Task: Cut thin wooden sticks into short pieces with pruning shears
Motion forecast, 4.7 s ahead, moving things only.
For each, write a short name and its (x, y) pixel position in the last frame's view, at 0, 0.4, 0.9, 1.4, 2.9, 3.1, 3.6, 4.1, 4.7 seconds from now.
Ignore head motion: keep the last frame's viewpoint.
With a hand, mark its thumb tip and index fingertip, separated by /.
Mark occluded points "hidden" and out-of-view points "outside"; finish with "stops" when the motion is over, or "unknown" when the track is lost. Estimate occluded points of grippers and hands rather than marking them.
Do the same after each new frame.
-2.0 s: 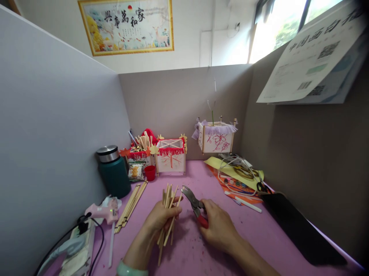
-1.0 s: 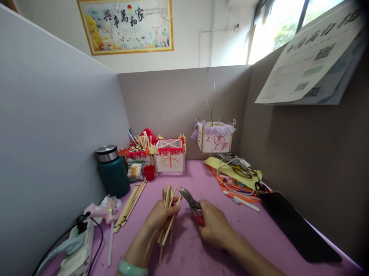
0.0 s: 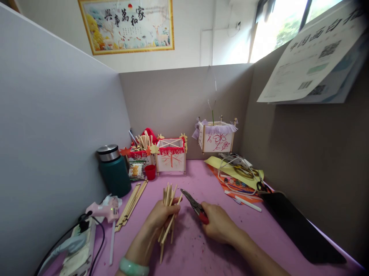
red-handled pruning shears: (198, 209) (198, 208) (199, 211) (215, 201) (198, 206) (198, 207) (198, 206) (196, 207) (202, 201)
bundle of thin wooden sticks: (165, 218) (166, 217) (170, 217) (169, 216) (168, 218) (169, 218) (168, 218) (168, 218) (152, 209)
single thin wooden stick: (172, 219) (173, 215) (182, 212) (187, 205) (172, 211) (173, 212) (172, 209) (170, 209) (157, 200)
left hand: (183, 208)/(182, 201) (181, 203)/(180, 198) (184, 200)/(182, 202) (182, 203)/(185, 201) (179, 202)/(182, 196) (180, 203)/(182, 198) (178, 201)/(179, 198) (177, 201)/(179, 196) (163, 194)/(164, 189)
right hand: (206, 224)/(203, 218) (205, 221)/(203, 218) (192, 225)/(190, 219) (210, 212)/(206, 206) (201, 223)/(199, 210) (201, 223)/(200, 210) (203, 219)/(201, 213) (201, 222)/(198, 210) (204, 217)/(204, 213)

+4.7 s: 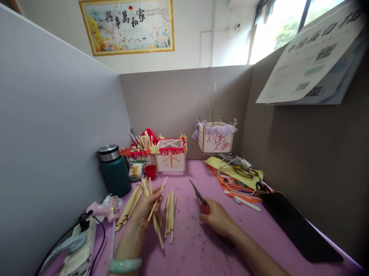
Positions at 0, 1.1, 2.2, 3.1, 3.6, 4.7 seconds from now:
red-handled pruning shears: (202, 201) (201, 206) (198, 208) stops
bundle of thin wooden sticks: (152, 208) (155, 212) (162, 219) stops
single thin wooden stick: hidden (167, 205) (172, 213) (170, 218) (171, 219) (172, 216)
left hand: (164, 194)/(164, 189) (171, 198)/(172, 197) (177, 206)/(181, 196) (179, 205)/(178, 202) (180, 205)/(178, 200) (178, 208)/(181, 198)
right hand: (204, 216)/(204, 212) (201, 222)/(201, 214) (201, 224)/(200, 213) (200, 224)/(199, 212) (201, 224)/(199, 214) (205, 225)/(203, 216)

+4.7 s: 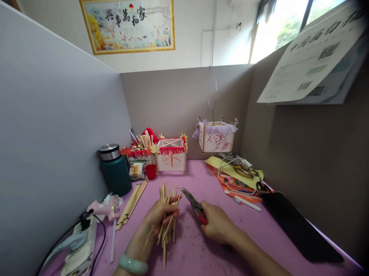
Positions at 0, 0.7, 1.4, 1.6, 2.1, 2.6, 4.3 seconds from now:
red-handled pruning shears: (198, 209) (195, 215) (210, 201) (213, 204) (210, 205) (206, 202) (197, 209)
bundle of thin wooden sticks: (164, 218) (163, 218) (168, 212) (161, 215) (180, 229) (169, 216) (170, 214)
single thin wooden stick: (172, 215) (172, 214) (185, 199) (184, 215) (199, 246) (177, 215) (169, 220)
left hand: (179, 207)/(181, 198) (178, 206)/(181, 197) (178, 194)/(178, 191) (174, 197)/(176, 198) (201, 228)/(204, 229) (182, 204)/(185, 197) (181, 199)/(183, 200)
right hand: (206, 225)/(203, 216) (203, 227)/(202, 223) (200, 211)/(203, 207) (209, 226)/(206, 217) (207, 222)/(205, 213) (202, 214)/(203, 204) (204, 228)/(202, 216)

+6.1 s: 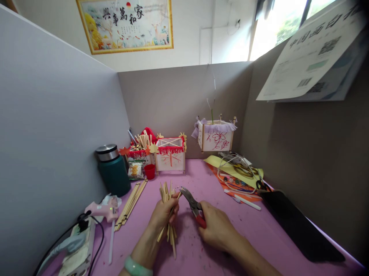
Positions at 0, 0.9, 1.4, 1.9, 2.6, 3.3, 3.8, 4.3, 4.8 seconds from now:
red-handled pruning shears: (196, 209) (202, 204) (200, 206) (201, 206) (198, 207) stops
bundle of thin wooden sticks: (168, 215) (160, 205) (162, 206) (159, 217) (162, 216) (164, 216) stops
single thin wooden stick: hidden hidden hidden (170, 209) (172, 217) (171, 219) (170, 215) stops
left hand: (180, 200)/(181, 205) (165, 206)/(164, 207) (166, 206)/(164, 209) (174, 201)/(174, 201) (179, 204)/(180, 198) (180, 204)/(180, 194) (180, 203)/(180, 193) stops

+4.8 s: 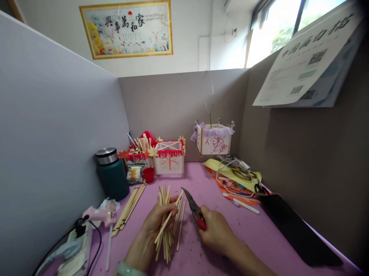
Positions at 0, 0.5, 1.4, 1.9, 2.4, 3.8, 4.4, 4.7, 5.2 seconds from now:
red-handled pruning shears: (197, 212) (199, 213) (213, 206) (209, 211) (215, 201) (199, 210) stops
bundle of thin wooden sticks: (164, 221) (171, 218) (173, 223) (174, 233) (167, 223) (170, 223) (168, 222) (168, 222) (165, 220)
single thin wooden stick: (168, 218) (184, 213) (183, 209) (180, 229) (174, 213) (175, 218) (173, 216) (172, 218) (170, 211)
left hand: (177, 207)/(179, 198) (182, 201)/(182, 200) (184, 212)/(189, 211) (192, 223)/(197, 229) (179, 207)/(183, 201) (183, 209)/(183, 201) (180, 206)/(182, 198) (180, 208)/(182, 198) (175, 204)/(177, 196)
right hand: (203, 228)/(202, 223) (190, 225)/(193, 218) (205, 219)/(204, 214) (203, 233)/(202, 226) (207, 209)/(207, 200) (205, 227)/(202, 217) (201, 228)/(200, 215) (203, 226)/(202, 217) (204, 224)/(204, 220)

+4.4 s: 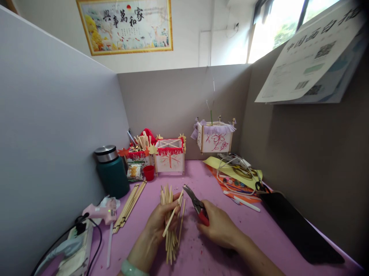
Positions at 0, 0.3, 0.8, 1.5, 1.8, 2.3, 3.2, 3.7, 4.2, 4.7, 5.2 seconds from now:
bundle of thin wooden sticks: (168, 219) (168, 220) (165, 217) (164, 206) (172, 209) (161, 218) (162, 220) stops
left hand: (180, 203)/(183, 195) (181, 205)/(182, 196) (175, 202)/(177, 193) (171, 207)/(170, 209) (175, 212)/(173, 212) (175, 207)/(176, 202) (177, 206)/(179, 203) (177, 209)/(179, 196) (176, 207)/(179, 200) stops

